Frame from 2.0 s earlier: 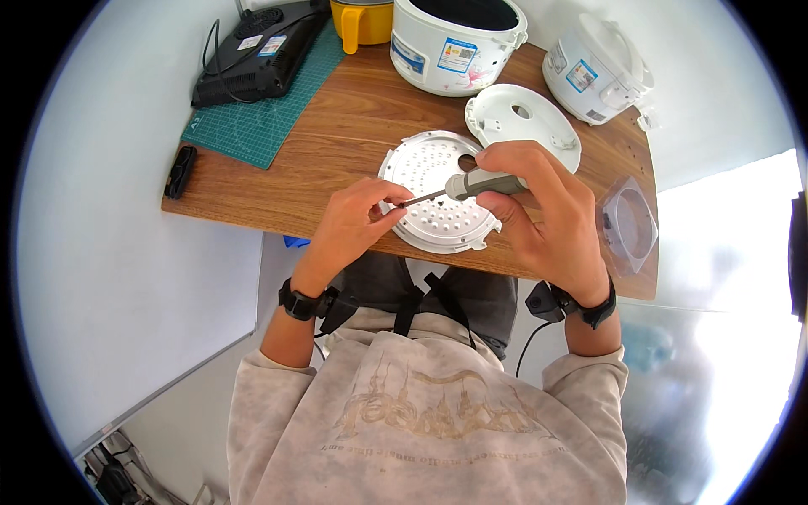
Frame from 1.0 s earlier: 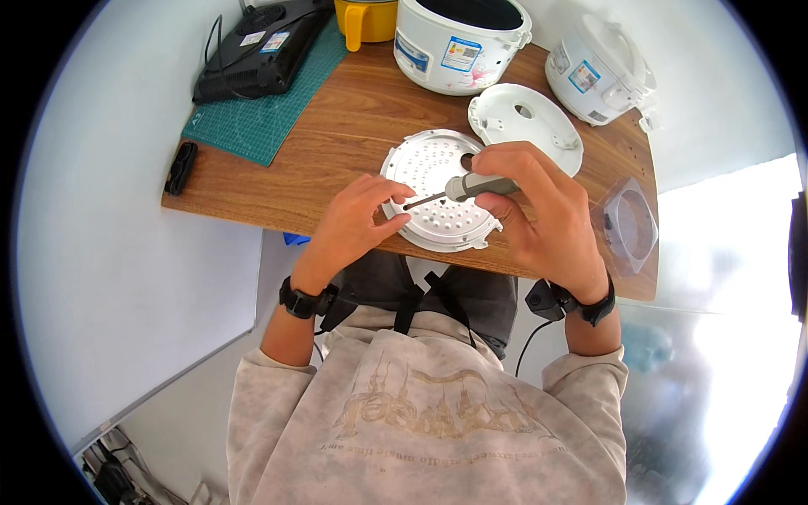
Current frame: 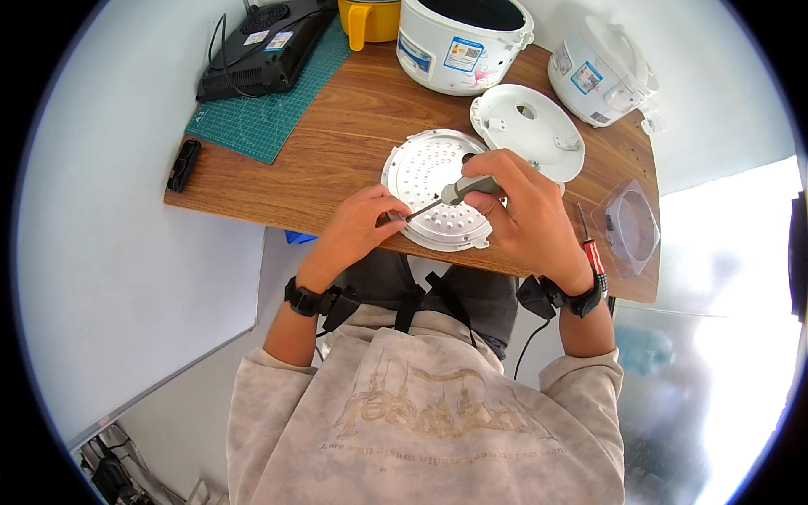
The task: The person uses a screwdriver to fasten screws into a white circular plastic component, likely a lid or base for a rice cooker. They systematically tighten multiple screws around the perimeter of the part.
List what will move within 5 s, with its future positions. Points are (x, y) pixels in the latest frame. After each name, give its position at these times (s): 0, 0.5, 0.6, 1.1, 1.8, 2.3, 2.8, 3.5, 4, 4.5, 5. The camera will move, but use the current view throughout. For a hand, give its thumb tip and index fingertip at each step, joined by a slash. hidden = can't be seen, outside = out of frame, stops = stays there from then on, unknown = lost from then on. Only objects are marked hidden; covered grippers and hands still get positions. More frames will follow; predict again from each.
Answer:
gray-handled screwdriver: (458, 191) (449, 204) (445, 206) (422, 201) (421, 186) (434, 181) (449, 178) (435, 203) (432, 207) (439, 202) (426, 192)
right hand: (471, 199)/(471, 174) (461, 221)/(453, 197) (458, 223)/(449, 198) (430, 223)/(410, 186) (421, 229)/(406, 192) (438, 197)/(431, 163) (463, 186)/(451, 157) (447, 221)/(432, 192) (450, 222)/(428, 201) (463, 212)/(442, 195) (447, 196)/(426, 180)

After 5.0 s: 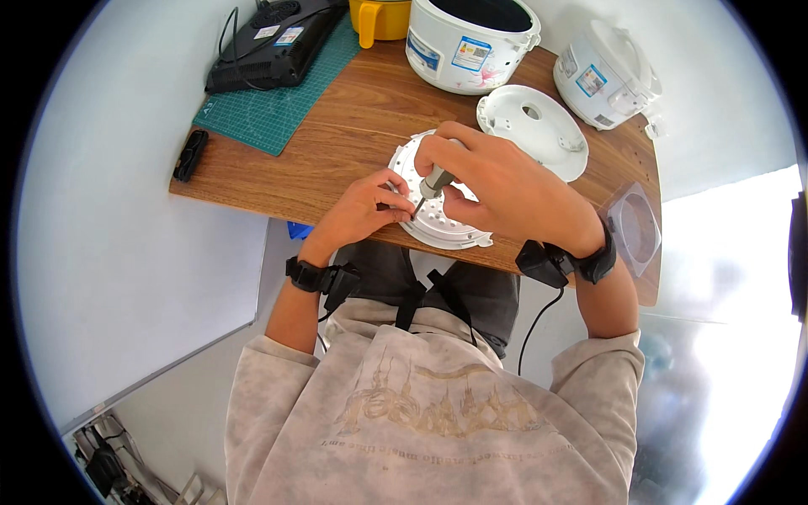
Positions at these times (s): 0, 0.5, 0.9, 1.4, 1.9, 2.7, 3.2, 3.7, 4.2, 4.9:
left hand: (408, 221)/(413, 211) (407, 221)/(412, 211) (407, 221)/(411, 213) (406, 221)/(409, 211) (406, 219)/(410, 211) (406, 219)/(410, 211) (407, 218)/(410, 212) (417, 218)/(422, 189) (416, 207)/(416, 198) (416, 209)/(420, 201)
right hand: (452, 188)/(432, 172) (424, 205)/(412, 182) (438, 209)/(424, 186) (436, 194)/(426, 174) (446, 188)/(427, 173) (435, 196)/(412, 175) (417, 199)/(432, 168) (407, 184)/(441, 160) (414, 200)/(420, 166) (402, 189)/(454, 169)

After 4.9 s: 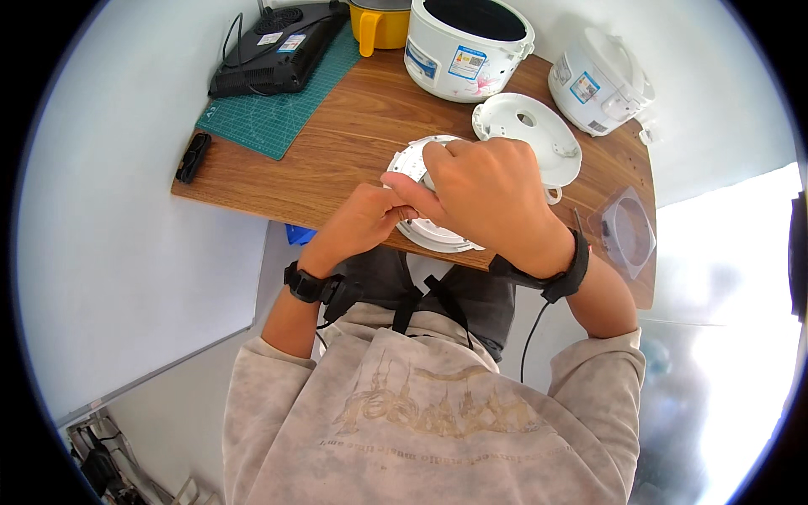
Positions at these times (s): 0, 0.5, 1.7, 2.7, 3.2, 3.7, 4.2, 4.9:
right hand: (400, 191)/(450, 172) (415, 196)/(455, 181) (420, 202)/(458, 177) (422, 207)/(416, 174) (428, 212)/(425, 178) (413, 183)/(446, 166) (424, 199)/(425, 160) (424, 192)/(448, 164)

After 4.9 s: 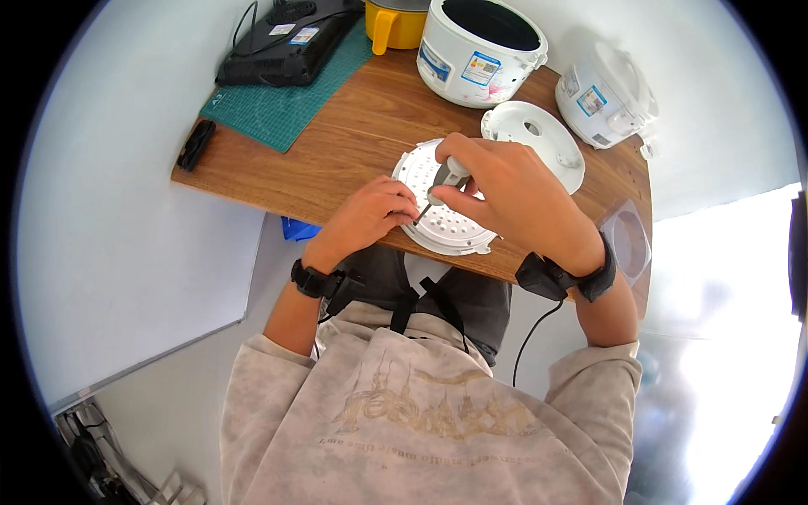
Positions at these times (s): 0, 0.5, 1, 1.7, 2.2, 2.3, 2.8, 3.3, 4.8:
gray-handled screwdriver: (441, 184) (428, 186) (430, 187) (438, 192) (443, 183) (435, 184) (436, 188) (450, 194) (551, 238)
left hand: (409, 222)/(412, 217) (408, 221)/(411, 218) (408, 222)/(411, 219) (408, 220)/(411, 216) (411, 219)/(413, 214) (411, 219)/(412, 215) (411, 220)/(412, 215) (410, 220)/(413, 215) (430, 222)/(424, 205)
right hand: (434, 194)/(458, 167) (428, 191)/(437, 165) (425, 202)/(435, 171) (443, 204)/(457, 179) (417, 192)/(441, 159) (421, 198)/(432, 160) (444, 203)/(463, 175) (435, 186)/(477, 177) (586, 254)/(594, 240)

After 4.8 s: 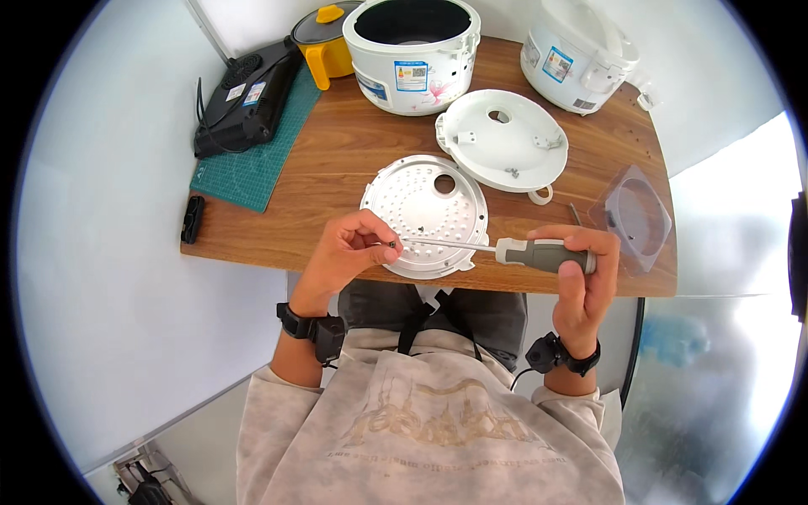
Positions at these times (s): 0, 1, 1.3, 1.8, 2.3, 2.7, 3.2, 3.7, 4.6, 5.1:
gray-handled screwdriver: (515, 251) (509, 274) (502, 272) (487, 260) (471, 242) (474, 234) (475, 230) (469, 220) (399, 161) (382, 155)
small dark screw: (393, 244) hidden hidden hidden (378, 253) (378, 249) (374, 247) (378, 253) (343, 213) (347, 207)
left hand: (395, 254)/(385, 239) (397, 259)/(396, 243) (394, 264)/(391, 250) (388, 272)/(389, 259) (385, 265)/(386, 245) (379, 258)/(376, 242) (380, 255)/(385, 238) (383, 260)/(389, 240) (384, 215)/(376, 189) (384, 215)/(377, 192)
right hand: (562, 261)/(568, 242) (557, 297)/(561, 279) (552, 292)/(556, 270) (507, 275)/(534, 237) (494, 241)/(518, 212) (501, 226)/(518, 204) (488, 220)/(519, 200) (479, 203)/(510, 188) (405, 151)/(416, 111) (377, 145)/(393, 120)

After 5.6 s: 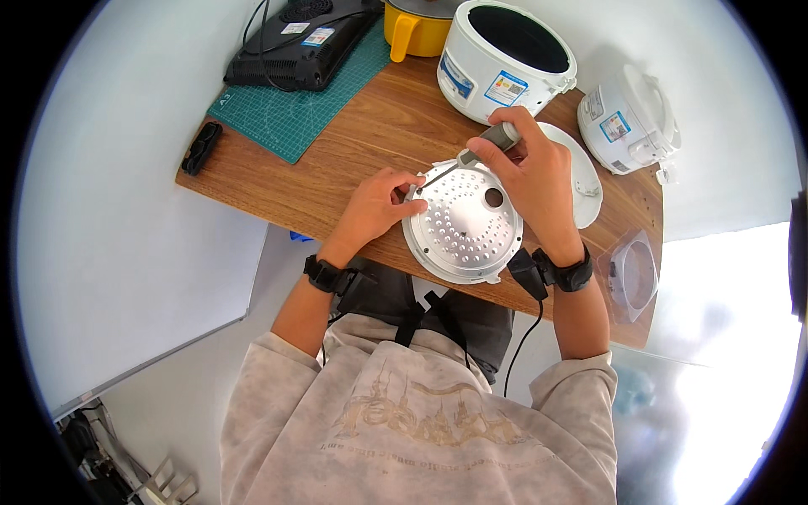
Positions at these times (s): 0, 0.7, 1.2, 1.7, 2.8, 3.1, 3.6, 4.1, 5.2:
gray-handled screwdriver: (472, 155) (463, 158) (455, 164) (460, 161) (464, 168) (466, 168) (471, 169) (477, 171) (478, 183)
left hand: (425, 208)/(419, 182) (425, 206)/(419, 182) (424, 205)/(420, 184) (425, 204)/(419, 184) (421, 202)/(420, 182) (422, 202)/(417, 186) (418, 197)/(415, 186) stops
right hand: (470, 145)/(492, 128) (455, 159)/(476, 130) (449, 173)/(466, 138) (455, 167)/(476, 136) (460, 174)/(480, 142) (460, 175)/(480, 143) (466, 176)/(488, 144) (485, 186)/(498, 154) (493, 198)/(499, 171)

